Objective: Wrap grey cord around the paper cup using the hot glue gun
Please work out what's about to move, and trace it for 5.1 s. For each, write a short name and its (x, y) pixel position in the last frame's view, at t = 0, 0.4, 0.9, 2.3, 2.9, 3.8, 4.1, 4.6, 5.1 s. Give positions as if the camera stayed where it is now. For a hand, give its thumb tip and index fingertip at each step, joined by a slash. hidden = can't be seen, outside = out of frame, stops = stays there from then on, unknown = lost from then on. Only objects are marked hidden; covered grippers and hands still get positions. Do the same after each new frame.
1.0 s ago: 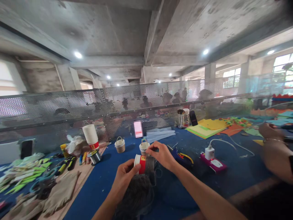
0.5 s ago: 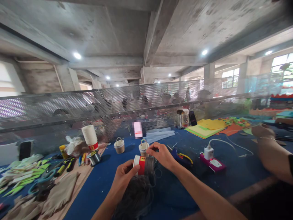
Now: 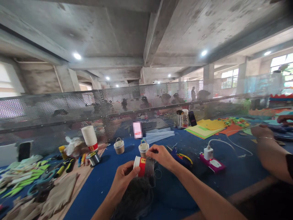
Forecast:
red and white paper cup: (143, 166) (144, 167) (144, 163) (139, 164) (142, 172) (132, 158) stops
blue hot glue gun: (177, 156) (177, 156) (177, 156) (177, 156) (177, 156) (177, 156) (177, 156) (176, 156) (161, 143)
left hand: (132, 168)/(135, 166) (133, 168)/(136, 167) (132, 167)/(135, 166) (127, 164)/(130, 163) (132, 169)/(135, 171) (121, 159)/(124, 157) stops
right hand: (138, 154)/(138, 156) (138, 157)/(138, 159) (139, 153)/(138, 157) (140, 156)/(139, 159) (145, 147)/(144, 149) (148, 163)/(146, 166) (173, 158)/(171, 156) (173, 160)/(171, 156) (149, 150)/(147, 150)

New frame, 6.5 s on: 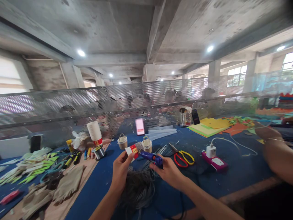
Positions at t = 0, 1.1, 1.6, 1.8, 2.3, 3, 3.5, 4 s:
blue hot glue gun: (153, 159) (153, 159) (154, 158) (154, 158) (155, 157) (157, 155) stops
left hand: (126, 153)/(127, 150) (126, 154)/(127, 150) (127, 154)/(128, 150) (127, 154)/(128, 149) (130, 155)/(130, 151) (131, 157)/(131, 152) stops
right hand: (143, 166)/(144, 166) (143, 165)/(147, 166) (144, 164)/(147, 165) (144, 164)/(147, 164) (145, 163)/(146, 162) (145, 161)/(147, 163) stops

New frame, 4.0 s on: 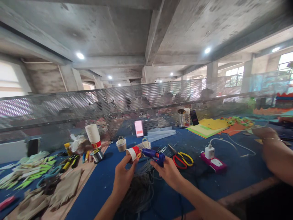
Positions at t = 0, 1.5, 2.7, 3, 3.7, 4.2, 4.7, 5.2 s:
left hand: (130, 160)/(129, 155) (129, 159)/(128, 153) (127, 157)/(127, 154) (127, 157)/(127, 151) (125, 157)/(126, 152) (126, 156)/(127, 152) (127, 158)/(128, 153) (128, 158)/(128, 153)

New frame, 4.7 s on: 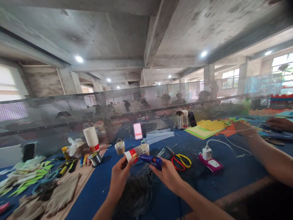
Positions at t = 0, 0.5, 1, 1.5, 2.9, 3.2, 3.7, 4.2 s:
red and white paper cup: (133, 154) (133, 154) (134, 156) (135, 156) (135, 158) (139, 162) (140, 164) (140, 166)
blue hot glue gun: (153, 161) (153, 160) (154, 159) (155, 157) (176, 158) stops
left hand: (126, 160)/(126, 156) (127, 160)/(127, 156) (128, 162)/(127, 155) (129, 163)/(129, 158) (124, 160)/(127, 157) (130, 163)/(132, 162) (132, 166)/(133, 165) (131, 168)/(132, 168)
right hand: (143, 166)/(144, 168) (144, 166)/(145, 167) (144, 164)/(146, 168) (144, 163)/(144, 166) (137, 161)/(137, 164) (137, 150)/(137, 153) (137, 151)/(138, 153) (137, 154)/(137, 156)

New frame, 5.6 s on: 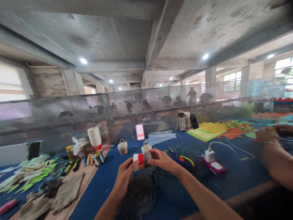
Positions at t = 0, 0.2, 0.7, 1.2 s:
red and white paper cup: (142, 160) (142, 161) (144, 165) (147, 168)
left hand: (130, 161)/(134, 159) (130, 162)/(133, 160) (135, 165)/(137, 166) (136, 168)/(138, 170)
right hand: (140, 162)/(138, 154) (143, 153)/(138, 155) (144, 151)/(145, 153) (146, 149)/(146, 152)

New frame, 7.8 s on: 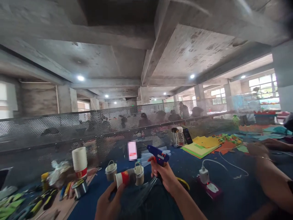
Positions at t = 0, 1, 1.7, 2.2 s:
red and white paper cup: (125, 178) (120, 173) stops
blue hot glue gun: (158, 155) hidden (138, 178) (138, 179)
left hand: (117, 184)/(116, 182) (112, 181)/(112, 178) stops

